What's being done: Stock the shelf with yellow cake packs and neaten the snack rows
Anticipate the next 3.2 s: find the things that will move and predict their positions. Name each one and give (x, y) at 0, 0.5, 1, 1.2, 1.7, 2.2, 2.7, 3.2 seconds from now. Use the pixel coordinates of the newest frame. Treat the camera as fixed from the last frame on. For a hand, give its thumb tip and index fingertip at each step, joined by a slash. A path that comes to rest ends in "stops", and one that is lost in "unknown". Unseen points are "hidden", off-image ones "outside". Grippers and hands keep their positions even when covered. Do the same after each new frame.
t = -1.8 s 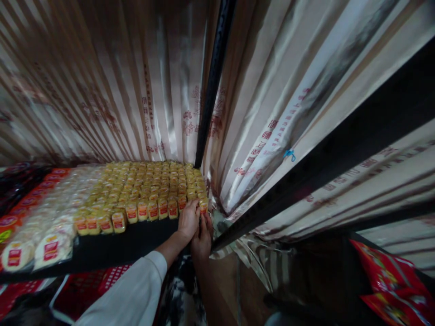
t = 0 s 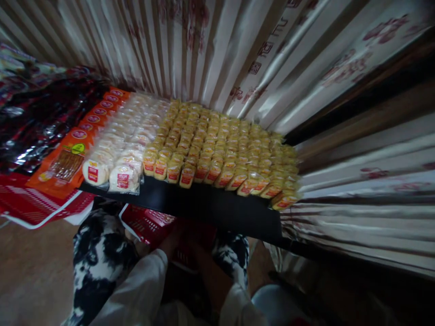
yellow cake pack: hidden hidden (181, 236) (189, 242) (199, 245) (258, 214) (277, 203) (274, 202)

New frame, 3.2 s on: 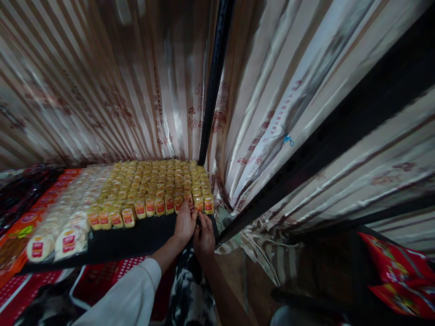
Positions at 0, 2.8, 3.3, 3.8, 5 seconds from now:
yellow cake pack: hidden hidden hidden (137, 278) (159, 251)
left hand: (194, 210)/(193, 200) (148, 267)/(155, 267) unknown

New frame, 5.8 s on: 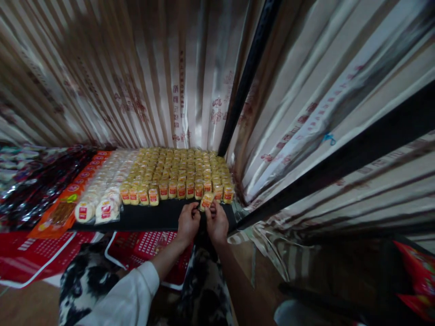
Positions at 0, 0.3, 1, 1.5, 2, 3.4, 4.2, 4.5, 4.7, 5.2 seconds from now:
yellow cake pack: (207, 201) (208, 196) (208, 193) stops
left hand: (196, 212)/(198, 204) (201, 211)/(204, 201) (203, 210)/(208, 199) (208, 206)/(209, 198) (207, 204)/(208, 194) (155, 208)/(154, 192) (125, 206)/(127, 193) (119, 209)/(121, 196) (111, 211)/(115, 196) (103, 210)/(111, 197)
right hand: (208, 208)/(211, 200) (211, 204)/(212, 196) (212, 205)/(210, 199) (211, 206)/(210, 196) (209, 206)/(209, 196) (207, 204)/(209, 195) (198, 206)/(203, 198) (184, 218)/(192, 207) (178, 228)/(187, 217) (172, 257)/(182, 242)

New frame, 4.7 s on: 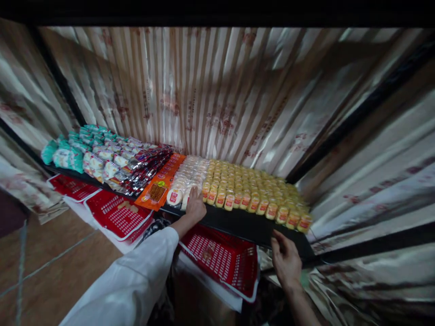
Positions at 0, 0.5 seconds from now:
right hand: (274, 239)/(273, 233) (279, 262)/(278, 253)

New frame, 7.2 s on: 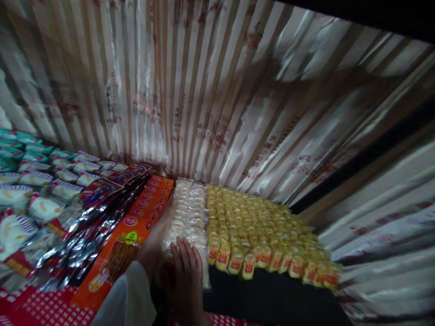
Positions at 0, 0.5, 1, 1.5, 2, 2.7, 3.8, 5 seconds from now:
yellow cake pack: (249, 266) (249, 266) (249, 266) (249, 266) (249, 266) (249, 266) (262, 282) (347, 299)
right hand: (168, 267)/(171, 247) (168, 271)/(171, 250) (167, 274)/(171, 250) (185, 280)/(181, 256) (223, 317)/(215, 289) (259, 295)/(251, 275) (278, 299)/(269, 286) outside/(360, 323)

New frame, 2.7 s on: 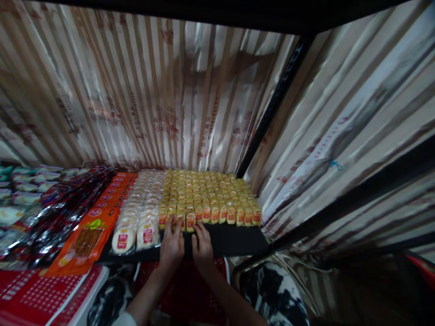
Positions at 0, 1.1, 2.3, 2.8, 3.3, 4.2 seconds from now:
yellow cake pack: (190, 222) (199, 228) (261, 225) stops
left hand: (179, 234)/(182, 219) (184, 234)/(183, 223) (260, 226)/(260, 218) (260, 224)/(259, 214) (223, 228)/(221, 218) (185, 229)/(181, 226)
right hand: (195, 236)/(192, 226) (208, 235)/(203, 229) (261, 250)/(263, 236) (257, 242)/(263, 228) (259, 242)/(258, 229) (195, 230)/(190, 218)

